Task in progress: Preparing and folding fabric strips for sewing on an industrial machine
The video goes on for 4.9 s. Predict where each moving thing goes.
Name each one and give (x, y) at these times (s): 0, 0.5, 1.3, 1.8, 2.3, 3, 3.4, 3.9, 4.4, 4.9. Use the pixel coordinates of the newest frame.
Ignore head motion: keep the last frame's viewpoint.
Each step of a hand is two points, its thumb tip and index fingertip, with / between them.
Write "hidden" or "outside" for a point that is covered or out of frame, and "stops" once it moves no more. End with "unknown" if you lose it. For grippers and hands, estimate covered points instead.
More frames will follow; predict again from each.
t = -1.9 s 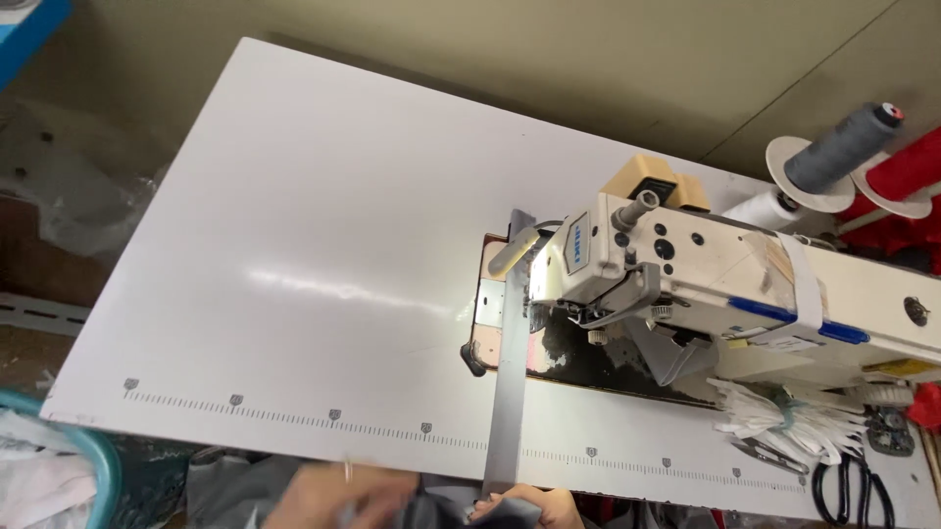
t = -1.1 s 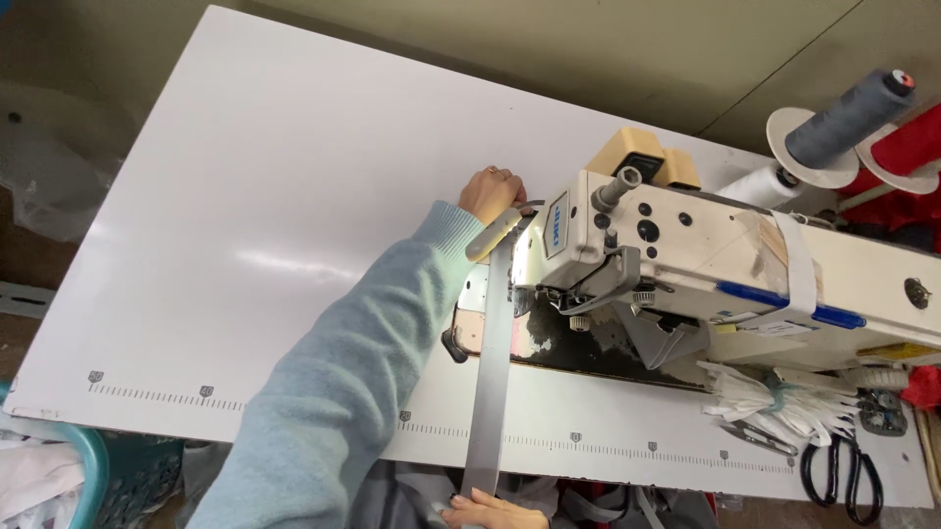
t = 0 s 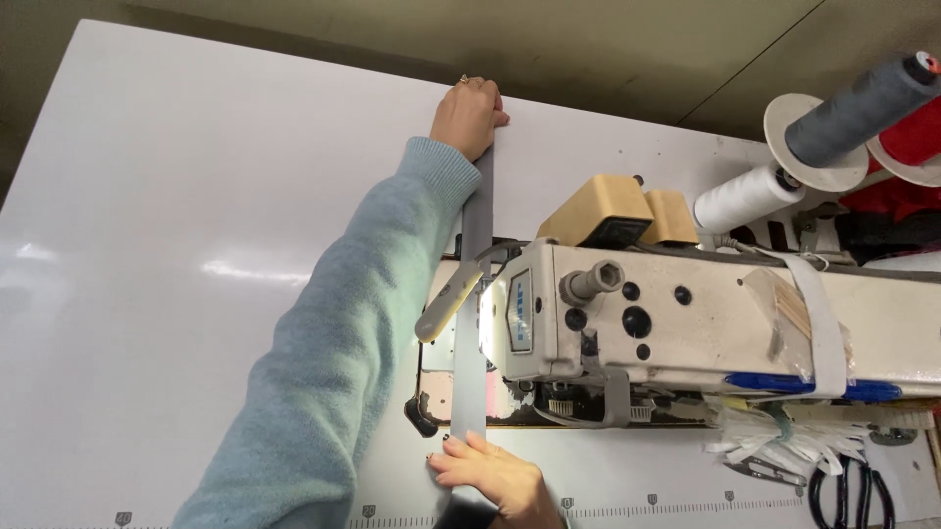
long grey fabric strip: (470, 353) (469, 357) (468, 485) (460, 516) outside (467, 477) (470, 437) (473, 399) (469, 378) (483, 439)
left hand: (503, 115)/(491, 111) (472, 63)/(442, 32) outside outside outside (474, 309)/(472, 301) (472, 260)/(477, 254) (489, 189)/(481, 185) (477, 119)/(467, 115) (412, 355)/(405, 316)
right hand: outside/(440, 479) (456, 511)/(441, 474) outside outside outside outside outside outside (485, 513)/(454, 508) outside/(477, 510)

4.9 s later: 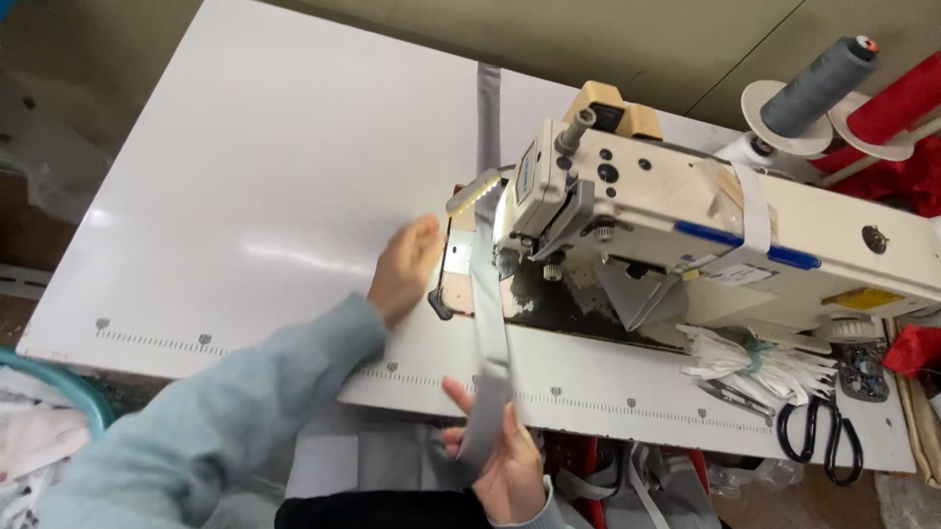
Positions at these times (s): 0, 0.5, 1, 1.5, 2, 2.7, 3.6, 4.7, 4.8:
long grey fabric strip: (490, 316) (478, 359) (482, 367) (478, 364) (473, 345) (482, 308) (479, 289) (475, 374) (478, 372)
left hand: (439, 242)/(434, 221) (453, 450)/(471, 450) (465, 459)/(481, 463) (479, 508)/(441, 521) (486, 228)/(488, 218) (510, 162)/(500, 169) (481, 127)/(447, 96) outside (468, 469)/(445, 471)
right hand: (511, 405)/(479, 375) (455, 525)/outside outside (481, 486)/(462, 456) (474, 495)/(447, 480) (480, 412)/(458, 410) (493, 357)/(464, 362) outside outside

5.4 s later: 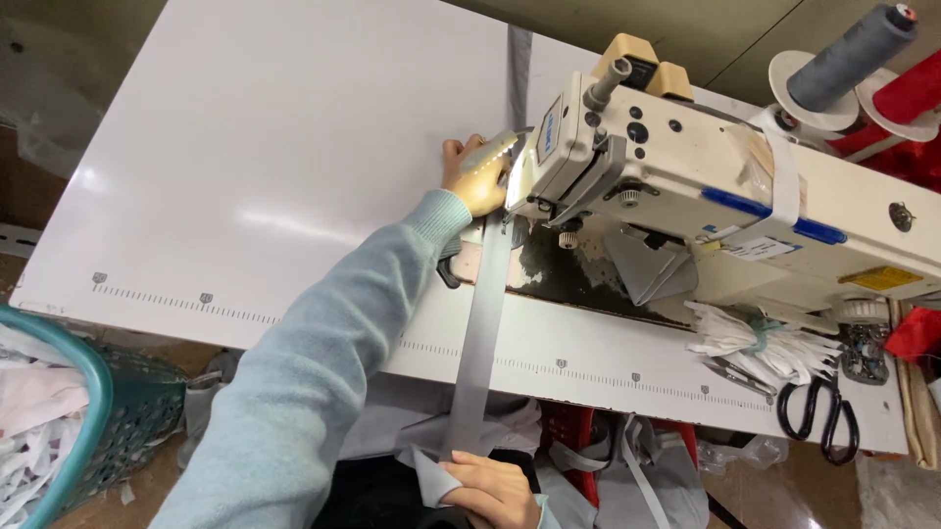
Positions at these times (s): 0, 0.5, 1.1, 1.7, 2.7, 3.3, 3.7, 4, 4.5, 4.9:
long grey fabric strip: (485, 316) (488, 280) (491, 249) (486, 259) (481, 327) (483, 308) (487, 282) (491, 261) (493, 228) (495, 227)
left hand: (501, 182)/(504, 184) (507, 133)/(505, 122) (519, 62)/(519, 46) (470, 234)/(464, 220) outside (500, 182)/(516, 137) (496, 153)/(510, 160) (508, 115)/(509, 113) (509, 54)/(501, 46) (485, 206)/(476, 230)
right hand: (460, 505)/(444, 492) (471, 401)/(460, 399) (485, 311)/(474, 309) (495, 324)/(491, 332) outside/(439, 509) (472, 511)/(447, 493) (479, 438)/(460, 435) (487, 371)/(469, 371) (492, 297)/(479, 296) (514, 300)/(502, 306)

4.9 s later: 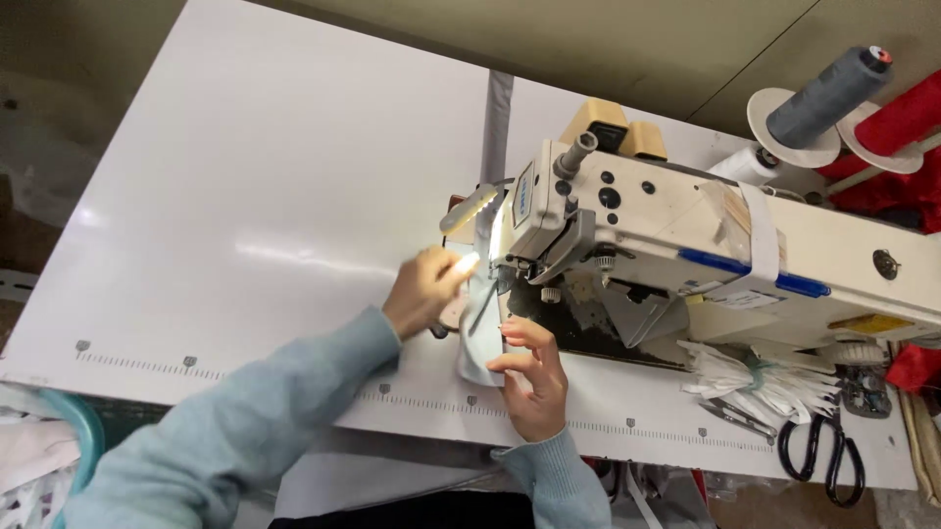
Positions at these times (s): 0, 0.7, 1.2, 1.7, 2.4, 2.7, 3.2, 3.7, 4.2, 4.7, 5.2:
long grey fabric strip: (482, 287) (482, 301) (484, 302) (489, 271) (435, 267) (399, 309) (425, 315) (423, 302) (422, 296) stops
short grey fabric strip: (643, 319) (643, 319) (643, 319) (643, 319) (643, 319) (643, 319) (643, 319) (639, 319) (604, 316) (505, 380) (506, 372)
left hand: (473, 261)/(466, 284) (468, 386)/(480, 386) (468, 330)/(463, 312) (505, 204)/(495, 197) (423, 218)/(421, 227) outside/(397, 514) (494, 458)/(488, 463) (453, 428)/(461, 423) (436, 424)/(437, 425) (415, 400)/(412, 372) (414, 402)/(409, 392)
right hand: (504, 361)/(491, 367) (481, 388)/(483, 395) (484, 395)/(477, 397) (486, 352)/(478, 357) (479, 371)/(477, 375) (497, 454)/(502, 455) (533, 459)/(541, 457) (608, 330)/(629, 341) (593, 328)/(607, 341) (510, 432)/(513, 425) (563, 311)/(578, 311)

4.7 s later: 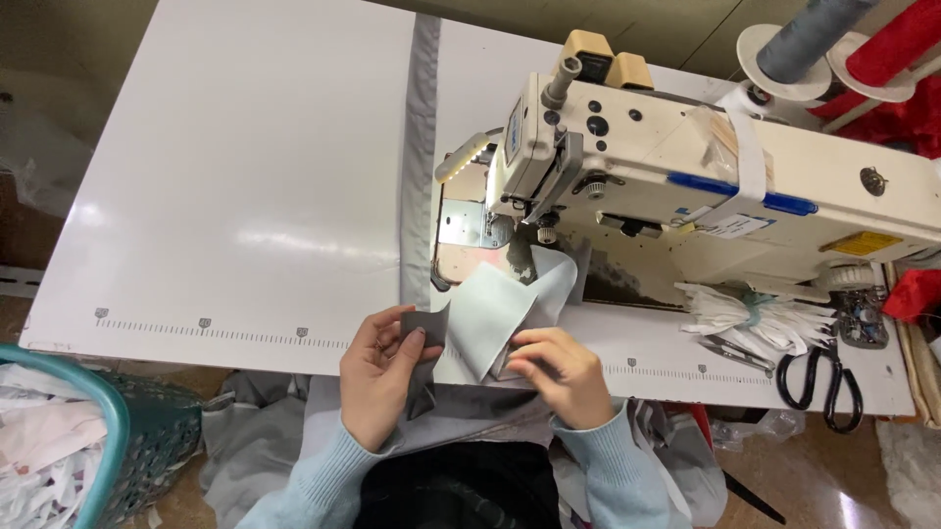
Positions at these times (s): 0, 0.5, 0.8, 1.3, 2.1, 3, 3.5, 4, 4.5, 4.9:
long grey fabric strip: (416, 235) (415, 234) (413, 234) (411, 233) (404, 241) (409, 241) (410, 245) (408, 246) (427, 302) (433, 291)
short grey fabric strip: (503, 312) (505, 317) (507, 314) (549, 309) (526, 319) (518, 322) (516, 322) (518, 321) (585, 306) (597, 301)
left hand: (418, 335)/(413, 311) (418, 338)/(412, 329) (409, 336)/(430, 330) (427, 338)/(437, 322) (457, 369)/(465, 355) (446, 376)/(427, 385) (445, 376)/(423, 376) (436, 352)/(441, 349) (478, 234)/(475, 234) (486, 226)/(481, 207)
right hand: (510, 363)/(514, 357) (558, 256)/(573, 255) (611, 261)/(620, 261) (660, 272)/(666, 270) (484, 379)/(495, 348) (494, 370)/(513, 373) (494, 368)/(524, 361) (489, 370)/(526, 358) (481, 277)/(481, 263) (491, 267)/(489, 246)

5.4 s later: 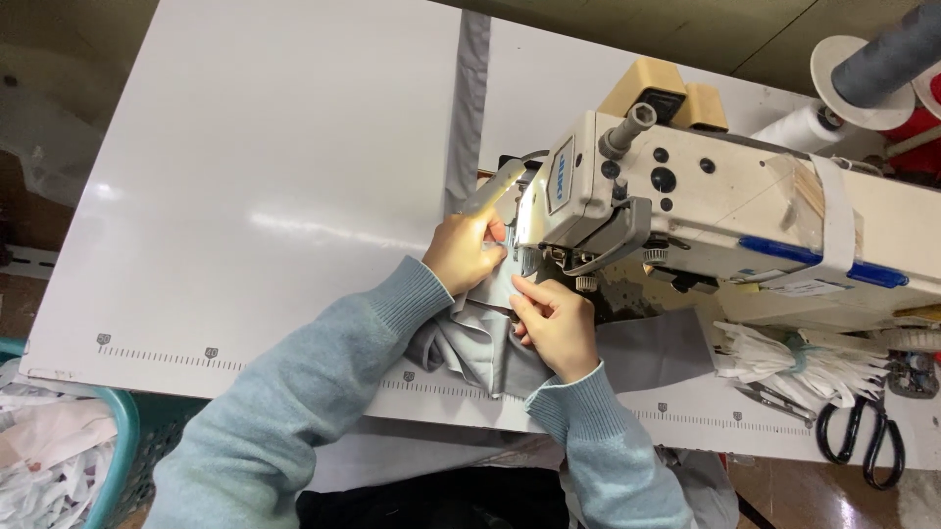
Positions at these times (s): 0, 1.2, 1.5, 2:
long grey fabric strip: (448, 323) (457, 287) (447, 286) (417, 248)
short grey fabric strip: (632, 353) (634, 352) (610, 348) (596, 362)
left hand: (501, 251)/(501, 238) (505, 195)/(499, 190) (499, 194)/(492, 167) (448, 290)/(455, 233)
right hand: (512, 295)/(512, 276) (493, 298)/(501, 280) (453, 326)/(477, 298) (641, 390)/(620, 382)

